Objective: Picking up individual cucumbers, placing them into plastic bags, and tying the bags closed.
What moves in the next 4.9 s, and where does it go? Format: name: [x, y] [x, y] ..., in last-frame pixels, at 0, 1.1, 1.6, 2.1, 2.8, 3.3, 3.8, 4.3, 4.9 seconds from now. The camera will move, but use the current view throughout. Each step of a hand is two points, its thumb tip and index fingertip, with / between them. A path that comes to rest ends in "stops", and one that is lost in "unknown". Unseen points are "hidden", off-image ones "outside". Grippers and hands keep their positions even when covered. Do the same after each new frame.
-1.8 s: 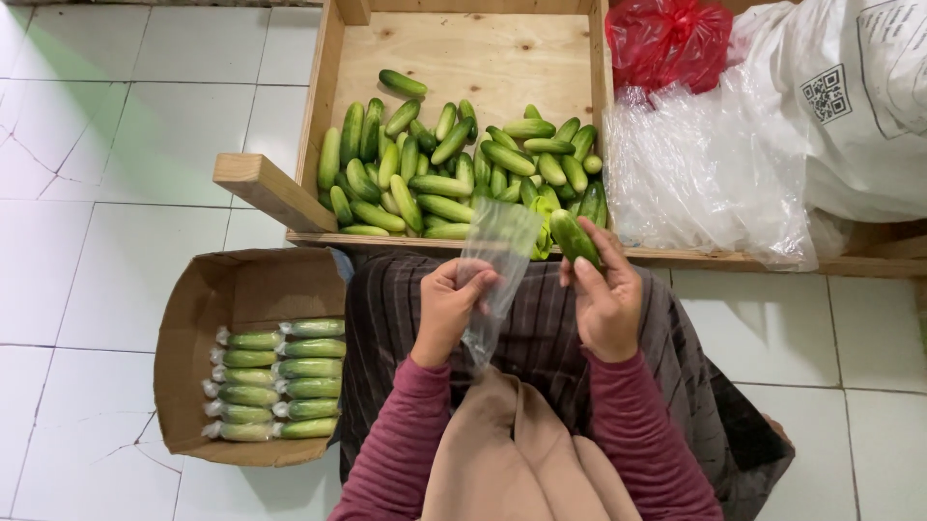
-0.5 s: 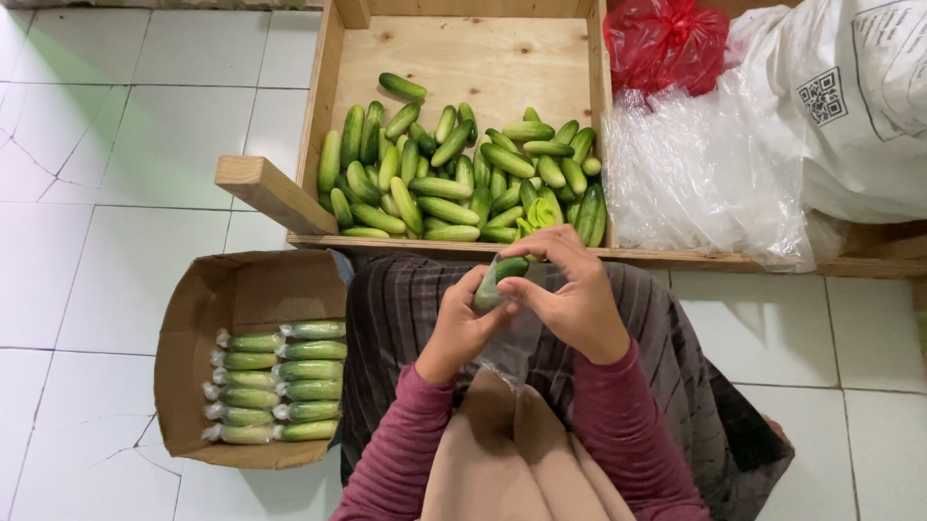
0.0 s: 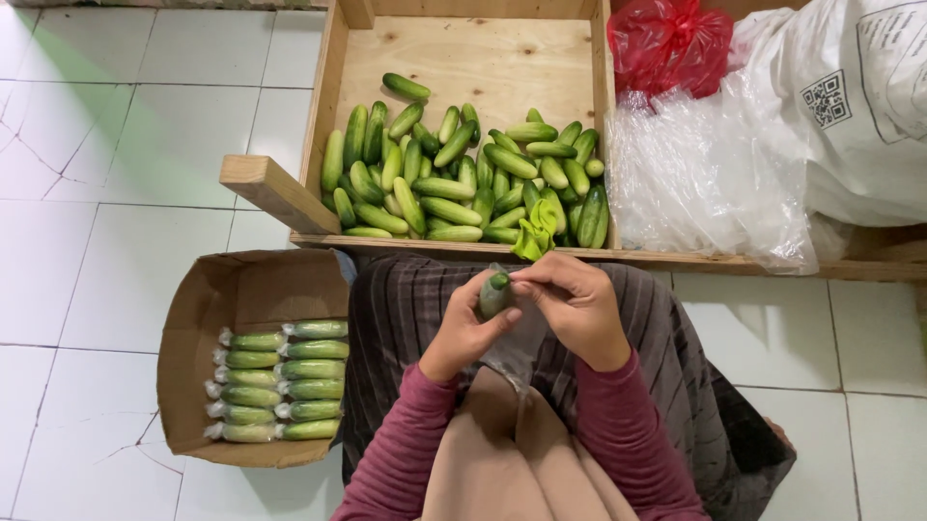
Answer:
green cucumber: [494, 294] [489, 274] [466, 281] [450, 282] [473, 289] [438, 261] [440, 261] [457, 281] [456, 251]
clear plastic bag: [510, 324] [469, 203] [440, 203] [437, 202] [485, 213] [425, 185] [444, 191] [492, 216] [442, 171]
left hand: [526, 304]/[519, 293] [506, 258]/[503, 250] [473, 252]/[476, 252] [456, 253]/[461, 246] [501, 269]/[496, 257] [472, 243]/[462, 224] [476, 244]/[465, 224] [493, 292]/[495, 266] [482, 230]/[476, 195]
right hand: [511, 282]/[511, 279] [524, 290]/[531, 259] [511, 285]/[510, 289] [511, 277]/[506, 261] [510, 248]/[521, 240] [458, 195]/[467, 194] [477, 198]/[490, 198] [528, 167]/[523, 164] [495, 255]/[502, 228]

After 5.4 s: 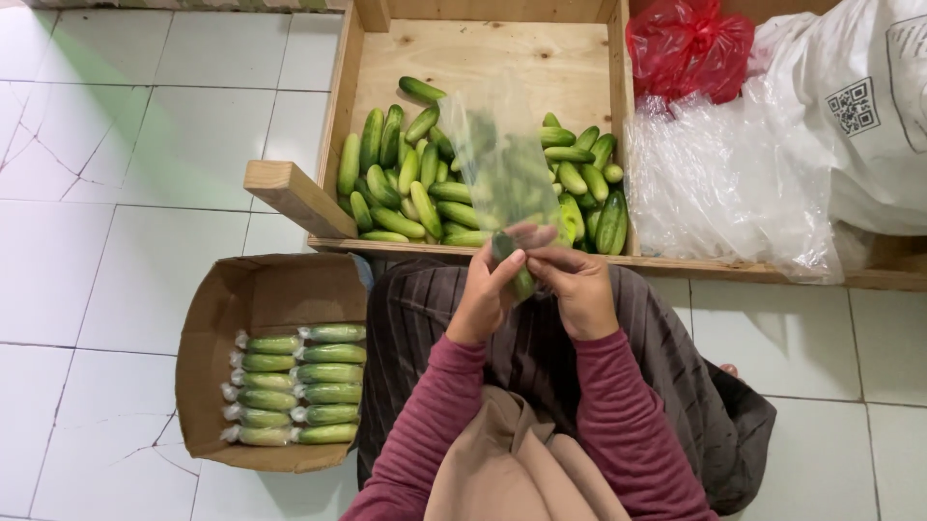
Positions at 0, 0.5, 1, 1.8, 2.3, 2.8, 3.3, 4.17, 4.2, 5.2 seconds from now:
green cucumber: [511, 265] [508, 261] [506, 255] [504, 254] [503, 249] [512, 262] [516, 301] [535, 348] [535, 349] [496, 297]
clear plastic bag: [503, 181] [495, 185] [484, 175] [474, 174] [471, 177] [484, 196] [522, 233] [575, 277] [572, 277] [536, 277]
left hand: [530, 249]/[533, 218] [519, 237]/[524, 217] [517, 232]/[520, 216] [514, 236]/[515, 214] [522, 229]/[516, 217] [506, 205]/[521, 209] [533, 239]/[540, 259] [576, 299]/[571, 313] [577, 300]/[571, 314] [531, 298]/[532, 295]
right hand: [522, 263]/[529, 248] [535, 247]/[534, 239] [523, 253]/[526, 232] [511, 258]/[514, 232] [511, 262]/[517, 234] [523, 270]/[520, 246] [538, 254]/[542, 227] [546, 281]/[543, 258] [547, 276]/[545, 260] [610, 248]/[601, 246]

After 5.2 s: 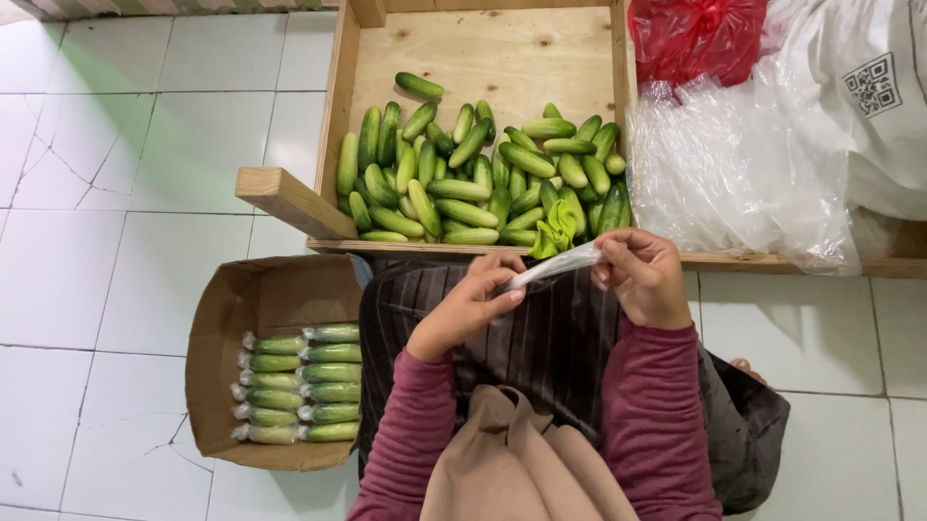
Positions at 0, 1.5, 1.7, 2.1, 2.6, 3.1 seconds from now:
green cucumber: [490, 297] [525, 261] [540, 273] [549, 279] [546, 282] [530, 291]
clear plastic bag: [530, 275] [524, 251] [539, 266] [545, 270] [543, 272] [527, 281]
left hand: [524, 298]/[526, 294] [523, 227]/[519, 222] [537, 240]/[534, 232] [531, 254]/[523, 245] [544, 259]/[531, 257] [515, 247]/[516, 237]
right hand: [606, 243]/[598, 241] [532, 238]/[526, 235] [541, 236]/[542, 229] [564, 228]/[558, 217] [541, 246]/[536, 234] [525, 251]/[527, 252]

